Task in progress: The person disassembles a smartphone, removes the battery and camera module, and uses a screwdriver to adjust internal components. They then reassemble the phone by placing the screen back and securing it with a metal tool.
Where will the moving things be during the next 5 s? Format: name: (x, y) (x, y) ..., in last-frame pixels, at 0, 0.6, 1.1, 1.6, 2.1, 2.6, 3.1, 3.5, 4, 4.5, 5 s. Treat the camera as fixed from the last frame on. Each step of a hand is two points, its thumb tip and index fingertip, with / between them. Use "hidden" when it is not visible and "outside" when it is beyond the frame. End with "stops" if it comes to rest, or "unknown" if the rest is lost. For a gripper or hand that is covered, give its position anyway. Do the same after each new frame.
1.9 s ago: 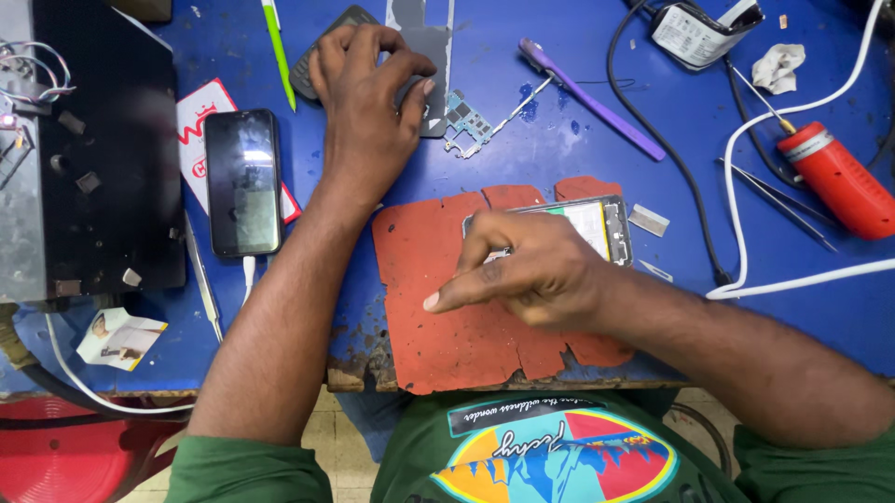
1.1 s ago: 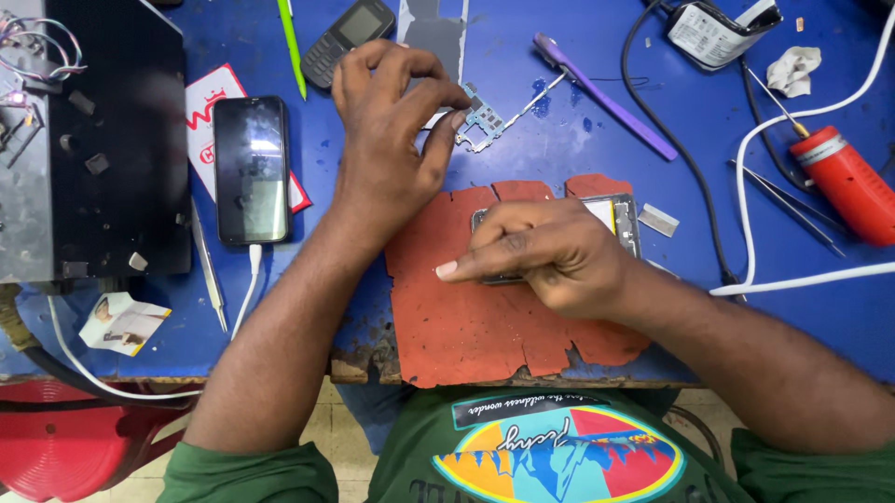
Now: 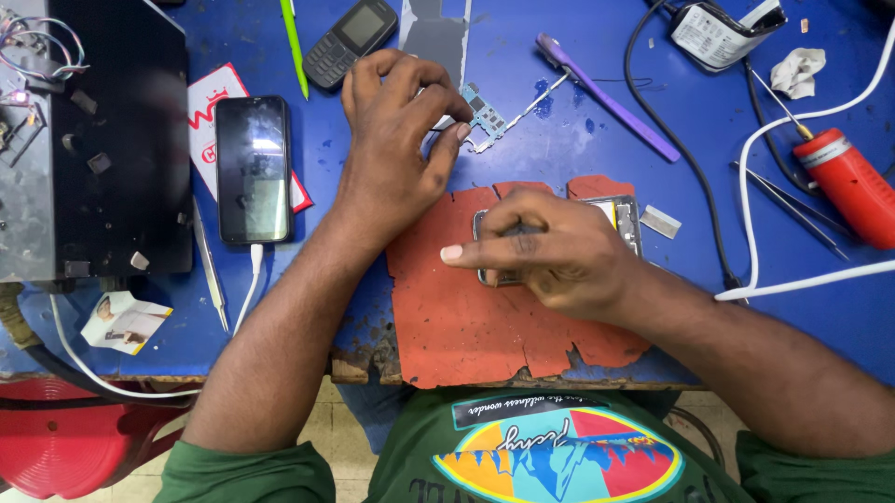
orange precision screwdriver: hidden (561, 177) (565, 170) (514, 269) (507, 274) hidden hidden hidden hidden (517, 271) (508, 260)
left hand: (466, 131)/(464, 117) (504, 224)/(509, 198) (440, 80)/(444, 67) (460, 149)/(468, 139) (485, 215)/(485, 204) (484, 218)/(485, 210) (484, 220)/(485, 211) (478, 218)/(484, 211) (479, 219)/(483, 212) (477, 222)/(491, 210) (480, 223)/(491, 212)
right hand: (500, 265)/(455, 257) (561, 177)/(563, 142) (564, 163)/(564, 128) (516, 270)/(494, 248) (518, 267)/(480, 252) (525, 300)/(455, 295) (522, 281)/(454, 292) (519, 276)/(464, 278) (517, 277)/(454, 275) (540, 257)/(484, 243) (519, 257)/(490, 238)

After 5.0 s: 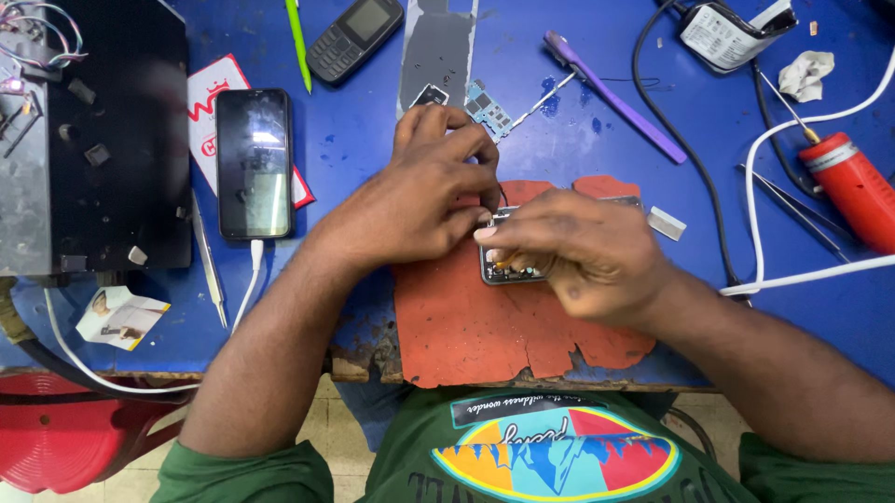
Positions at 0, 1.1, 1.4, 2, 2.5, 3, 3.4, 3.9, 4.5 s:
orange precision screwdriver: (505, 257) (550, 216) (573, 187) (559, 211) (516, 263) hidden hidden hidden hidden
left hand: (477, 219)/(488, 208) (482, 256)/(502, 226) (475, 172)/(473, 154) (414, 72)/(424, 61) (425, 99)/(430, 94) (442, 106)/(447, 100) (444, 113)/(449, 102) (443, 118)/(451, 107) (445, 122)/(454, 111)
right hand: (516, 254)/(488, 235) (544, 208)/(542, 184) (578, 175)/(589, 145) (551, 198)/(544, 173) (524, 253)/(497, 241) (507, 294)/(476, 297) (508, 290)/(476, 286) (520, 276)/(473, 286) (527, 280)/(469, 285)

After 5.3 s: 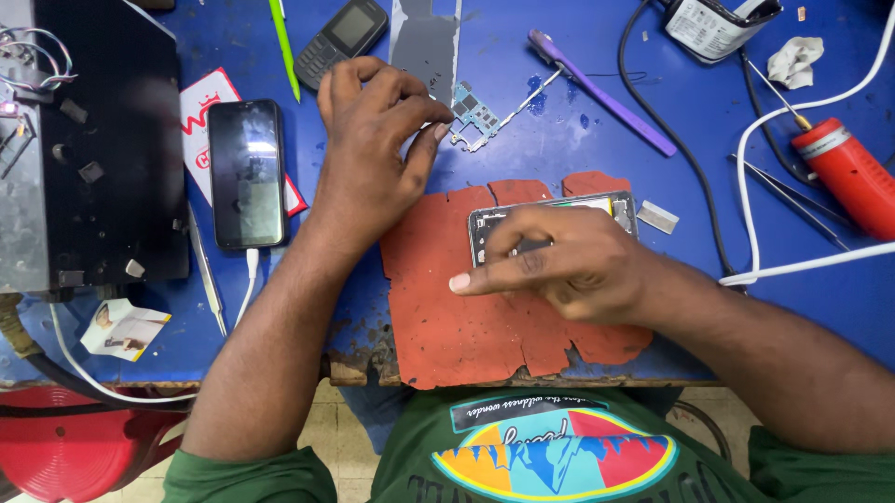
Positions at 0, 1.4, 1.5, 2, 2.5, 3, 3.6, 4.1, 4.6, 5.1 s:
orange precision screwdriver: hidden (506, 246) (506, 247) hidden hidden hidden hidden (528, 217) (513, 221) hidden
left hand: (440, 129)/(447, 118) (419, 99)/(420, 92) (416, 96)/(417, 89) (423, 90)/(410, 85) (429, 77)/(429, 65) (409, 84)/(421, 71) (466, 151)/(469, 140) (488, 247)/(499, 214) (424, 100)/(415, 99) (405, 78)/(391, 84)
right hand: (526, 268)/(461, 279) (542, 239)/(485, 227) (542, 240)/(483, 229) (536, 253)/(471, 255) (508, 298)/(467, 301) (520, 273)/(470, 268) (531, 260)/(468, 248) (554, 204)/(535, 181) (526, 214)/(484, 186) (513, 225)/(459, 215)

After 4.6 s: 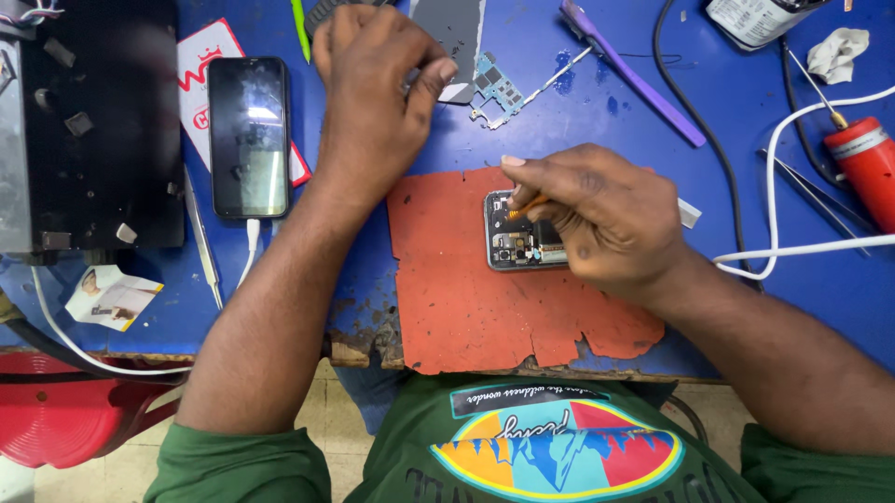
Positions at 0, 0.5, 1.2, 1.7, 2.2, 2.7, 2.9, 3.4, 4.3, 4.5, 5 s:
black smartphone with its back cover off: (569, 226) (569, 226) (569, 226) (569, 226) (569, 226) (569, 226) (569, 226) (569, 226) (587, 227) (573, 206) (587, 168)
orange precision screwdriver: (536, 204) hidden hidden hidden hidden (557, 183) (601, 144) (620, 131) (656, 158) (661, 162) (672, 171)
left hand: (446, 70)/(436, 68) (427, 44)/(411, 50) (418, 48)/(420, 37) (439, 59)/(445, 52) (486, 120)/(483, 104) (498, 210)/(510, 180) (473, 129)/(476, 109) (419, 42)/(424, 33) (546, 278)/(574, 186) (558, 238)/(564, 182) (523, 166)/(528, 93)
right hand: (548, 198)/(510, 165) (534, 209)/(482, 194) (524, 224)/(464, 224) (545, 225)/(473, 213) (525, 220)/(474, 203) (572, 166)/(555, 146) (610, 129)/(613, 105) (633, 115)/(643, 93) (659, 164)/(669, 129) (625, 226)/(599, 174) (597, 187)/(591, 140)

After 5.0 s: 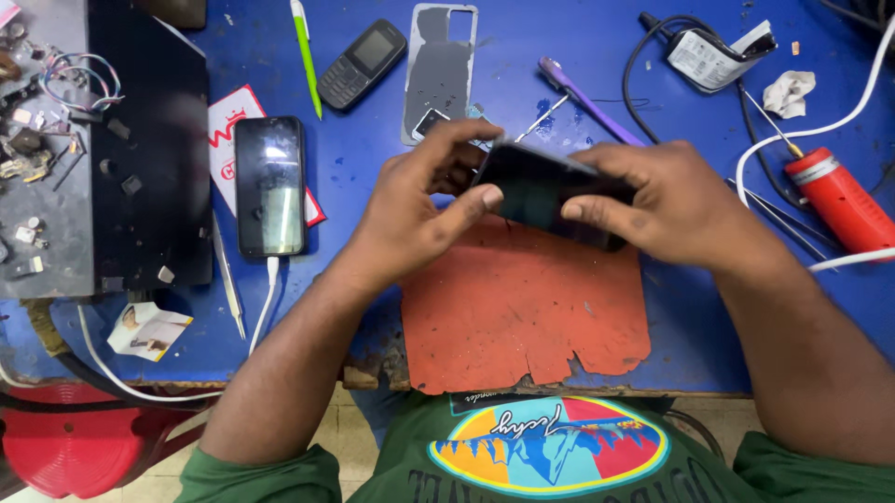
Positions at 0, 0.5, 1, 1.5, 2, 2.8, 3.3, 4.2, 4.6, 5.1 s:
black smartphone with its back cover off: (555, 194) (527, 170) (482, 98) (473, 110) (450, 208) (474, 207) (479, 221) (489, 227) (477, 223) (465, 217)
small metal SIM ejector pin: hidden (659, 281) (659, 281) hidden hidden (663, 269) hidden hidden (546, 276) (543, 272)
left hand: (496, 195)/(496, 131) (480, 180)/(476, 146) (476, 179)/(451, 110) (488, 188)/(457, 86) (483, 274)/(470, 230) (421, 198)/(485, 171) (417, 202)/(496, 199) (427, 204)/(497, 201) (421, 205)/(500, 205) (421, 217)/(496, 200)
right hand: (569, 210)/(562, 167) (660, 134)/(673, 115) (722, 198)/(732, 179) (653, 257)/(659, 233) (663, 292)/(671, 280) (680, 273)/(677, 258) (563, 297)/(570, 282) (558, 291)/(563, 281) (561, 292)/(563, 272) (557, 284)/(560, 272)

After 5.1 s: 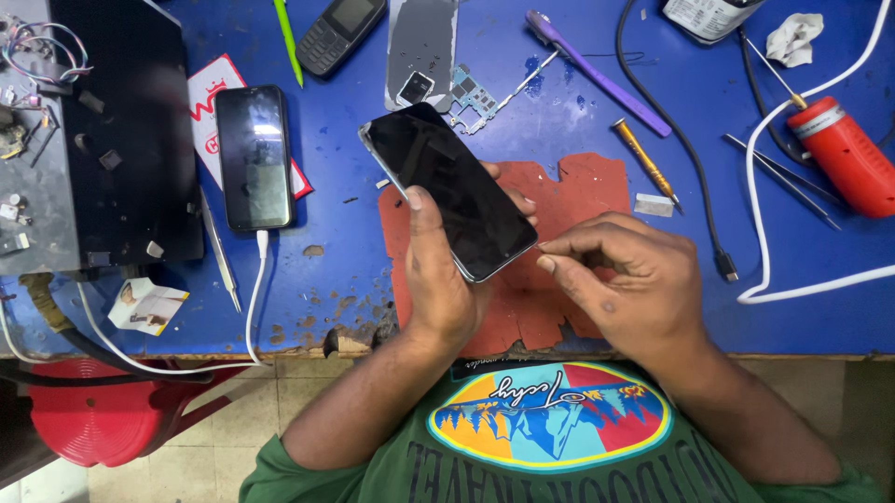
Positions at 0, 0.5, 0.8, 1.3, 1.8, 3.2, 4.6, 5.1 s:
black smartphone with its back cover off: (450, 191) (483, 196) (484, 196) (478, 193) (474, 188) (398, 199) (393, 227) (504, 251)
small metal SIM ejector pin: (537, 247) (540, 265) (541, 265) (536, 267) hidden hidden (541, 272) (541, 272)
left hand: (404, 193)/(487, 172) (424, 174)/(518, 189) (423, 172)/(522, 188) (419, 177)/(513, 184) (421, 176)/(512, 182) (401, 275)/(386, 143) (370, 222)/(413, 200) (526, 231)/(548, 189)
right hand: (553, 259)/(555, 247) (557, 273)/(557, 259) (555, 276)/(557, 259) (558, 282)/(555, 262) (567, 285)/(547, 263) (533, 231)/(514, 209) (473, 123)/(453, 82) (565, 208)/(593, 195)

